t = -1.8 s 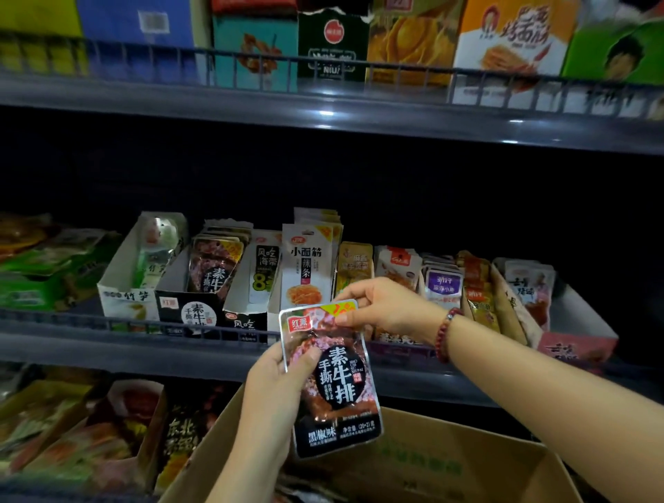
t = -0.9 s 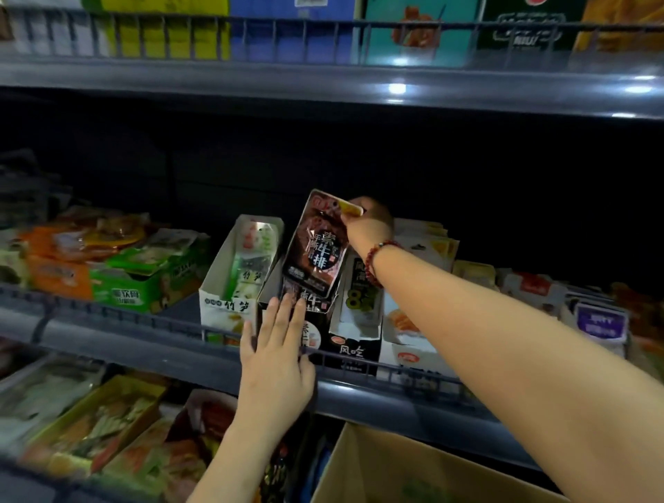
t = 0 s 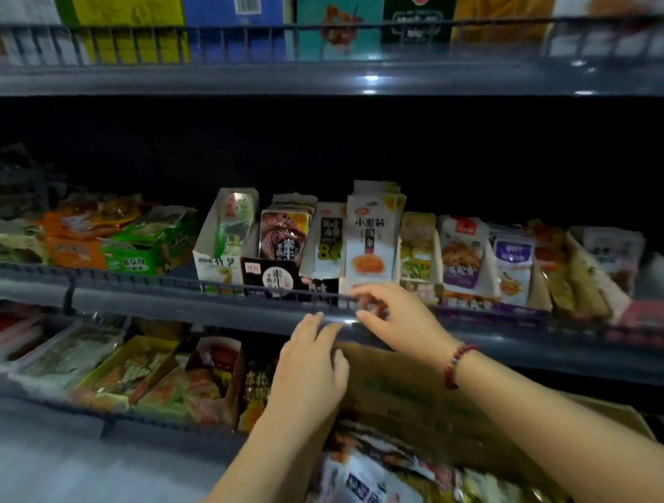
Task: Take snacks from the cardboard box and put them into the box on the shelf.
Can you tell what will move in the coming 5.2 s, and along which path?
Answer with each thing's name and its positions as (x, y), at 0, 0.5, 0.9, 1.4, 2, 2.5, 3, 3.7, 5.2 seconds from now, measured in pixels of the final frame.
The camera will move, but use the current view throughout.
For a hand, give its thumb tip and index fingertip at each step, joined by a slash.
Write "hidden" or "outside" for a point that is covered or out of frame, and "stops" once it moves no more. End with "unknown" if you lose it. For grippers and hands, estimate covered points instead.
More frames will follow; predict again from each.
black vegetarian steak packet: hidden hidden hidden hidden hidden (442, 472) (490, 497) (563, 444) (511, 417)
left hand: (342, 340)/(342, 305) (463, 499)/(462, 482) outside (453, 481)/(422, 437) (446, 477)/(435, 459) (438, 469)/(430, 489) (487, 447)/(464, 448) (542, 444)/(504, 400) (506, 409)/(503, 390)
right hand: (356, 309)/(345, 289) outside/(539, 480) outside/(655, 441) (632, 481)/(632, 414) (619, 481)/(633, 411) (616, 479)/(633, 411) (598, 488)/(577, 424) (571, 476)/(564, 457) (605, 462)/(596, 406)

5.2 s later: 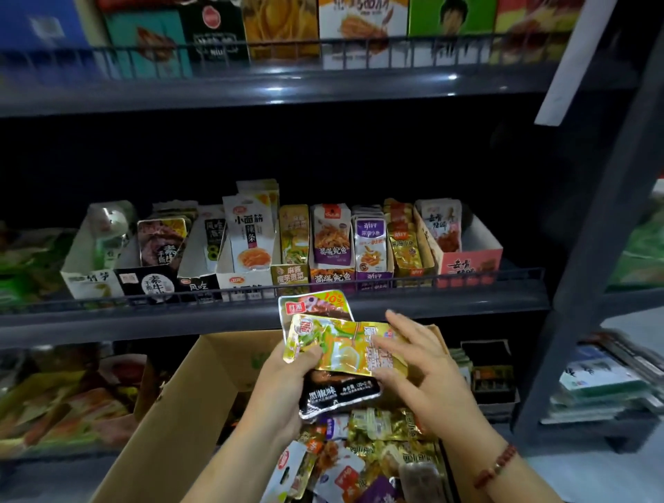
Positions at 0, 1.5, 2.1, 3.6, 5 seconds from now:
black vegetarian steak packet: (328, 355) (256, 302) (255, 303) (162, 213) (165, 244)
yellow-green snack packet: (348, 346) (297, 220) (292, 236) (290, 231) (290, 231)
left hand: (322, 350)/(325, 336) (246, 298)/(246, 285) (248, 300)/(246, 287) (155, 294)/(154, 261) (323, 412)/(333, 410)
right hand: (368, 368)/(366, 330) (301, 195)/(304, 186) (295, 215)/(299, 196) (164, 183)/(184, 178) (381, 397)/(372, 391)

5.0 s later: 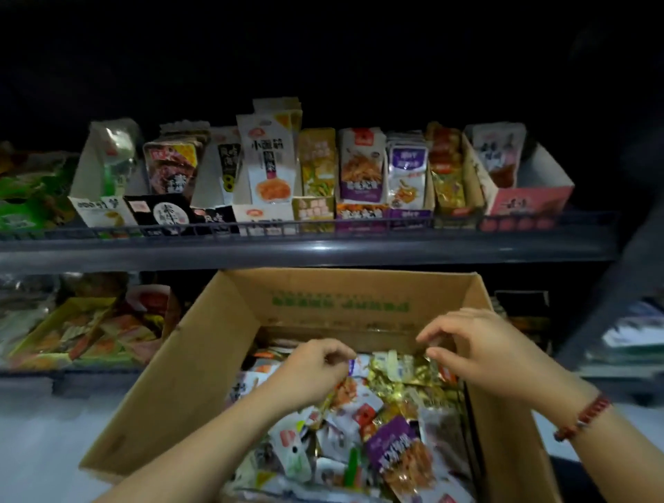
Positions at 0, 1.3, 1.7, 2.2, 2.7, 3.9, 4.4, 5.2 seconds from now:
purple and white squid snack packets: (399, 456) (404, 463) (404, 449) (416, 474) (412, 448) (412, 357) (404, 345) (419, 326)
small purple and white fish packet: (444, 436) (444, 436) (444, 436) (444, 436) (440, 409) (365, 307) (360, 301) (364, 298)
black vegetarian steak packet: hidden hidden hidden hidden hidden (419, 435) (400, 413) (376, 382)
left hand: (349, 358)/(360, 356) (370, 424)/(384, 412) (426, 435)/(424, 423) (433, 462)/(430, 417) (423, 426)/(413, 411) (379, 334)/(388, 321) (370, 323)/(372, 312) (360, 309)/(376, 306)
right hand: (417, 349)/(407, 343) (462, 357)/(440, 361) (457, 356)/(440, 360) (457, 356)/(439, 358) (451, 353)/(441, 355) (414, 324)/(415, 318) (391, 344)/(417, 300) (418, 320)/(430, 289)

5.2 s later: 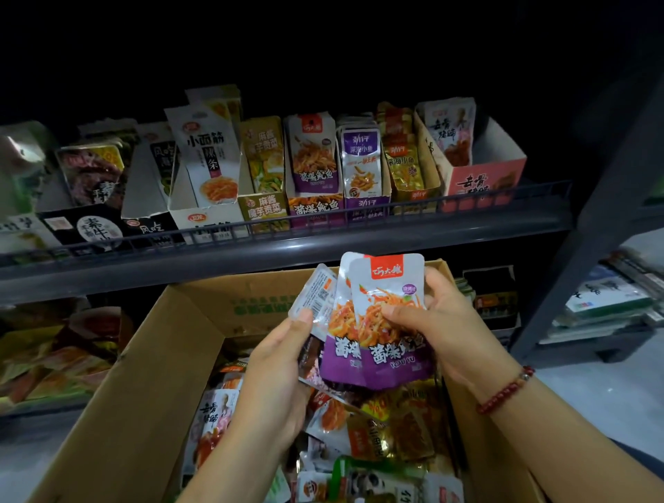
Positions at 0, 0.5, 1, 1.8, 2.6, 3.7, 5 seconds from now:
purple and white squid snack packets: (378, 322) (352, 303) (327, 239) (320, 131) (313, 157) (307, 149) (307, 149)
small purple and white fish packet: (316, 299) (299, 286) (265, 233) (257, 231) (259, 236) (318, 199) (372, 143)
black vegetarian steak packet: (337, 389) (328, 353) (318, 317) (274, 284) (272, 284) (298, 282) (305, 264)
left hand: (313, 311)/(332, 304) (317, 301)/(319, 283) (281, 250)/(295, 239) (231, 231)/(237, 226) (233, 234)/(241, 230) (242, 230)/(276, 247) (262, 247)/(274, 240)
right hand: (379, 313)/(389, 279) (347, 295)/(359, 272) (310, 231)/(320, 214) (326, 113)/(340, 95) (326, 124)/(320, 114) (319, 185)/(324, 189) (388, 117)/(378, 90)

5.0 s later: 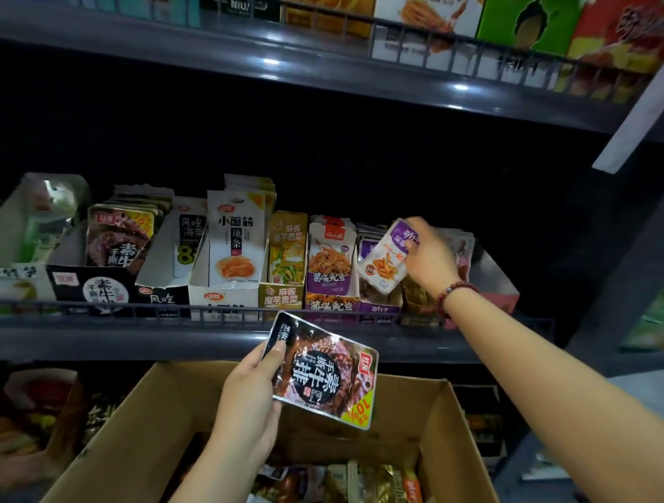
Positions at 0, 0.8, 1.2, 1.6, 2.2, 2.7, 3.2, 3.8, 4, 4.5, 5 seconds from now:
small purple and white fish packet: (388, 256) (374, 269) stops
black vegetarian steak packet: (323, 369) (325, 372) (325, 372) (295, 347) (175, 266) (116, 212) (111, 242) (112, 235) (109, 238) (113, 234) (113, 234)
left hand: (284, 345)/(293, 338) (284, 347)/(296, 343) (281, 346)/(295, 340) (249, 327)/(261, 319) (133, 289)/(137, 283) (100, 316)/(102, 266) (105, 328)/(107, 270) (105, 328)/(104, 270) (107, 330)/(102, 270) (118, 350)/(113, 292) (259, 458)/(271, 418)
right hand: (409, 241)/(403, 217) (378, 262)/(381, 236) (367, 274)/(366, 257) (306, 338)/(314, 331) (212, 246)/(217, 239) (132, 178)/(128, 167) (103, 241)/(129, 198) (114, 247)/(101, 191) (112, 243)/(117, 190) (130, 242)/(131, 205) (300, 438)/(284, 414)

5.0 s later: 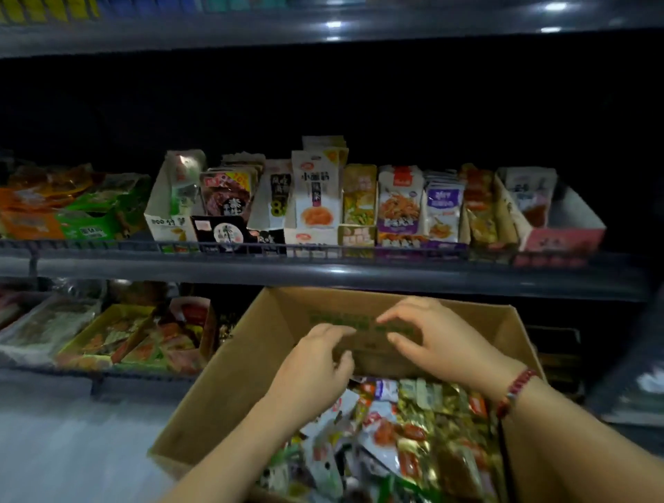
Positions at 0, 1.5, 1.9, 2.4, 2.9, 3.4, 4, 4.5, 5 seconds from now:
bunch of gold fish snack packets: (441, 402) (451, 416) (430, 384) (399, 349) (397, 352) (434, 360) (419, 348) (430, 340) (413, 342)
left hand: (351, 345)/(358, 322) (451, 420)/(438, 408) (435, 383)/(424, 370) (411, 343)/(399, 337) (410, 344)/(397, 336) (433, 360)/(428, 346) (397, 330)/(403, 323) (389, 320)/(400, 324) (422, 311)/(436, 325)
right hand: (382, 332)/(369, 317) (520, 383)/(498, 356) (513, 376)/(495, 354) (476, 355)/(474, 322) (459, 347)/(451, 337) (473, 340)/(471, 338) (457, 362)/(454, 361) (472, 352)/(470, 337) (452, 352)/(427, 329)

